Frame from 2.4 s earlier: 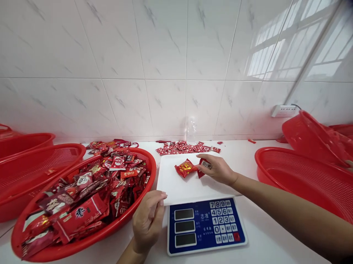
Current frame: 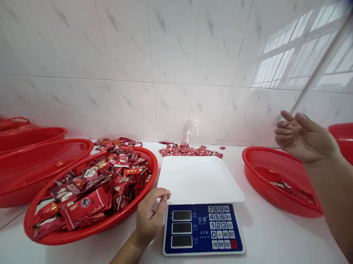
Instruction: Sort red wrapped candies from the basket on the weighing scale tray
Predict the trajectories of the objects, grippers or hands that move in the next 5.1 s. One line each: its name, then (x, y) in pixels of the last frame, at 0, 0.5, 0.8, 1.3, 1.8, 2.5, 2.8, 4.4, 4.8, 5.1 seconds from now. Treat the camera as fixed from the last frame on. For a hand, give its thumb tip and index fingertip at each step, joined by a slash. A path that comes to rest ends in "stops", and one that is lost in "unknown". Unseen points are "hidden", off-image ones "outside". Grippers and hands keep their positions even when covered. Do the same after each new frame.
bunch of red and orange candies: hidden hidden hidden hidden hidden (144, 153) (184, 165) (204, 181) (206, 181) (204, 184)
handful of dark red candies: hidden hidden hidden hidden hidden hidden hidden hidden (186, 167) (191, 175)
left hand: (165, 199)/(170, 197) (141, 185)/(150, 177) (145, 187)/(152, 172) (143, 185)/(148, 177) (142, 184)/(144, 181) (144, 157)/(145, 156) (186, 162)/(185, 157) unknown
right hand: (291, 121)/(272, 115) (233, 190)/(219, 174) (222, 227)/(202, 210) (221, 232)/(200, 215) (220, 235)/(198, 207) (225, 207)/(208, 185) (220, 187)/(208, 168) (212, 190)/(201, 179) (215, 184)/(205, 174) (214, 189)/(209, 179)

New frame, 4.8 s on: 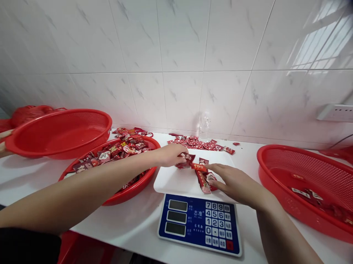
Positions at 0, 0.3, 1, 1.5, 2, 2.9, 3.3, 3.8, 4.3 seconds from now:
bunch of red and orange candies: (204, 175) (203, 177) (205, 177) (202, 175) (207, 180) (197, 173) (196, 175) (197, 169) (200, 162)
handful of dark red candies: (186, 159) (191, 167) (197, 163) (190, 161) (189, 161) (186, 160) (187, 166) (193, 167) (196, 169)
left hand: (185, 161)/(187, 157) (194, 180)/(195, 161) (205, 166)/(204, 156) (190, 165)/(191, 158) (217, 181)/(211, 160) (190, 154)/(193, 155) (194, 191)/(195, 159) (193, 177)/(195, 170) (206, 169)/(204, 158)
right hand: (212, 180)/(204, 168) (212, 184)/(209, 174) (213, 178)/(207, 170) (209, 184)/(205, 179) (216, 177)/(210, 166) (212, 189)/(203, 172) (207, 184)/(200, 170) (204, 180)/(200, 174) (205, 166)/(198, 161)

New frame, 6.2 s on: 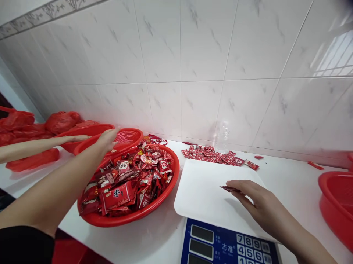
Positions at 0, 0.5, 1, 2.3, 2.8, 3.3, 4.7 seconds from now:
small red candy: (229, 189) (233, 202) (236, 202) stops
right hand: (235, 193)/(226, 187) (240, 212)/(225, 191) (246, 216)/(229, 192) stops

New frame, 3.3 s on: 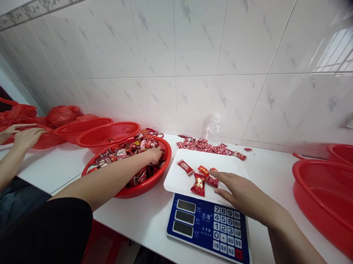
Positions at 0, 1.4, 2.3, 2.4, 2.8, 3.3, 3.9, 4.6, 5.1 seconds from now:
slim red candy with white label: (185, 167) (185, 167) (185, 167) (185, 167) (181, 166) (169, 158) (158, 171) (161, 171) (161, 171)
puffy red and gold candy: (199, 184) (199, 184) (199, 184) (196, 187) (204, 187) (216, 186) (216, 186) (205, 184) (223, 185)
red candy with round white pattern: hidden (193, 171) (192, 169) (190, 170) (193, 169) (196, 168) (200, 167) (198, 158) (215, 141)
dark red candy with picture: hidden (217, 163) (217, 163) (217, 163) (217, 163) (217, 163) (214, 160) (211, 157) hidden
small square red candy: hidden hidden (174, 160) (169, 161) (168, 170) (156, 171) (158, 176) stops
left hand: (157, 166)/(161, 156) (159, 163)/(163, 159) (175, 167)/(176, 156) (171, 169)/(167, 157) (170, 176)/(165, 164) (162, 172)/(160, 163) (165, 172)/(160, 162) (168, 173)/(161, 162) (168, 173)/(162, 162)
right hand: (218, 189)/(209, 172) (218, 188)/(208, 172) (195, 194)/(191, 173) (191, 197)/(187, 179) (185, 177)/(185, 165) (175, 168)/(176, 160) (197, 169)/(206, 155) (203, 154)/(207, 161) (222, 140)/(222, 147)

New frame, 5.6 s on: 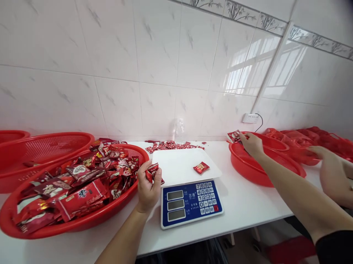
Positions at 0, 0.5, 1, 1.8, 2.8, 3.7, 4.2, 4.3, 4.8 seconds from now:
slim red candy with white label: (153, 169) (154, 169) (154, 169) (152, 181) (173, 167) (198, 173) stops
puffy red and gold candy: (201, 168) (201, 168) (217, 150) hidden hidden hidden hidden hidden hidden
small square red candy: (149, 176) (150, 176) (149, 175) hidden (172, 157) (204, 161) stops
right hand: (240, 135)/(240, 141) (222, 157)/(219, 152) (218, 155)/(214, 150) (147, 194)/(144, 179) (177, 157)/(177, 155) (224, 156)/(221, 156) stops

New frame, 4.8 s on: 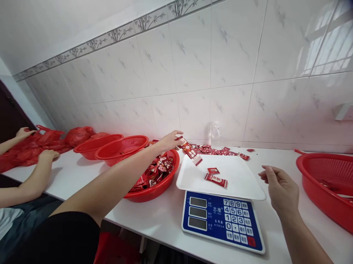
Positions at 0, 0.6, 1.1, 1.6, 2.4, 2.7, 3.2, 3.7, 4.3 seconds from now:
long red and white candy packet: (189, 150) (200, 175) stops
few red candies with white emblems: hidden hidden hidden (154, 147) (199, 171) (198, 177) stops
left hand: (184, 144)/(183, 135) (159, 181)/(159, 175) (157, 163)/(155, 159) (154, 152)/(155, 150) (207, 160)/(206, 155) (208, 163)/(207, 160) (161, 175)/(165, 164) (152, 161)/(159, 156) (206, 155)/(208, 150)

